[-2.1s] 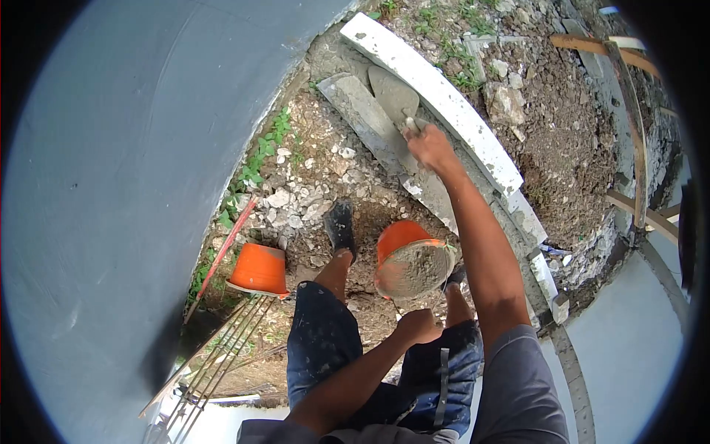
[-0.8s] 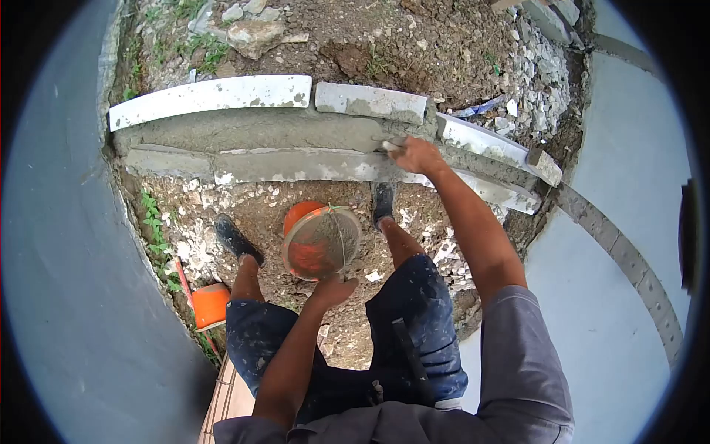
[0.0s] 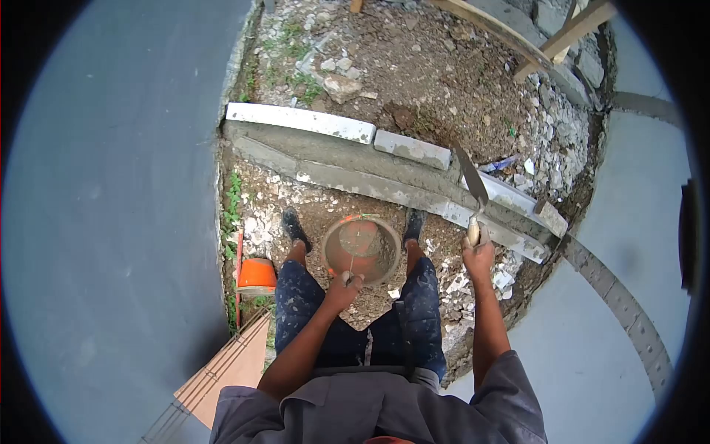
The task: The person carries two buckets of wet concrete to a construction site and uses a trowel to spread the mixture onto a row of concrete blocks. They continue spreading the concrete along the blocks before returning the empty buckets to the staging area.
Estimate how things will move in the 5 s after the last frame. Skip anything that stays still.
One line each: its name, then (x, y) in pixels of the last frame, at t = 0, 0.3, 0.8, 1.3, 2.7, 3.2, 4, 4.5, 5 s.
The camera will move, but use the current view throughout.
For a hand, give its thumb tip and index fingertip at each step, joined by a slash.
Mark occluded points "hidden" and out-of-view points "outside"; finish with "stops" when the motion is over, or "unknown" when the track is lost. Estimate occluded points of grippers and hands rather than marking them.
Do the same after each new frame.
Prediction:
orange mortar-stained bucket: (361, 250) (316, 273) (269, 358) (364, 389) (368, 384) (453, 376) (422, 402) (425, 414) (390, 428)
orange mortar-stained bucket: (256, 276) (256, 276) (256, 276) (256, 276) (258, 279) (260, 240) (292, 321) (300, 380) (294, 401)
mortar-covered trowel with wooden handle: (474, 189) (464, 177) (466, 232) (337, 263) (249, 158) (249, 158) hidden hidden hidden
left hand: (359, 276)/(357, 284) (292, 297)/(309, 300) (273, 376)/(279, 365) (353, 393)/(360, 388) (385, 427)/(386, 423) (468, 406)/(467, 396) (435, 409)/(433, 401) (430, 422)/(428, 416) (392, 433)/(390, 428)
right hand: (467, 238)/(477, 226) (460, 234)/(466, 223) (487, 258)/(488, 252) (368, 264)/(377, 261) (251, 287)/(250, 280) (247, 247)/(252, 238) (283, 340)/(285, 334) (292, 395)/(293, 392) (285, 413)/(286, 410)

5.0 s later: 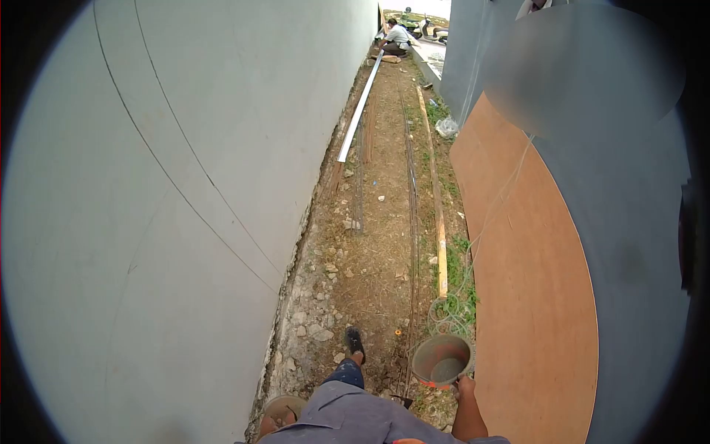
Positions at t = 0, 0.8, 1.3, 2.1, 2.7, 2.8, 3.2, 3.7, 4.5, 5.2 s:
orange mortar-stained bucket: (284, 415) (318, 237) (339, 187) (358, 104) (363, 84) (364, 81) (369, 63) (376, 51) (393, 37) (391, 46)
orange mortar-stained bucket: (442, 362) (452, 221) (449, 140) (432, 96) (423, 71) (422, 70) (419, 65) (405, 31) (398, 33) (390, 43)
left hand: (269, 387)/(277, 391) (303, 232)/(307, 239) (332, 173)/(335, 180) (349, 100)/(351, 104) (359, 81)/(360, 84) (358, 77)/(359, 80) (363, 60)/(364, 62) (372, 47)/(372, 49) (390, 33)/(390, 35) (386, 39)/(386, 41)
right hand: (460, 376)/(458, 377) (468, 257)/(466, 260) (464, 178)/(464, 181) (446, 121)/(445, 123) (436, 90)/(436, 91) (434, 88)/(433, 90) (426, 82)/(426, 83) (411, 46)/(411, 47) (410, 44)/(410, 45) (426, 67)/(427, 69)

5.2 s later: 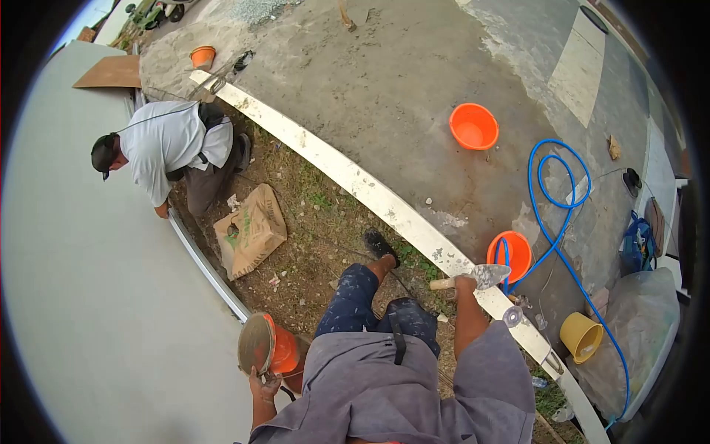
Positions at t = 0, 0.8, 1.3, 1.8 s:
orange mortar-stained bucket: (295, 366) (265, 205) (271, 99) (312, 81)
orange mortar-stained bucket: (267, 346) (225, 170) (215, 81) (277, 60)
silver trowel with wooden handle: (479, 277) (498, 211) (511, 94) (528, 101)
left hand: (251, 367)/(260, 369) (201, 199)/(215, 205) (190, 104)/(202, 114) (268, 63)/(273, 71)
right hand: (457, 277)/(461, 278) (490, 224)/(493, 229) (511, 112)/(514, 114) (524, 103)/(528, 106)

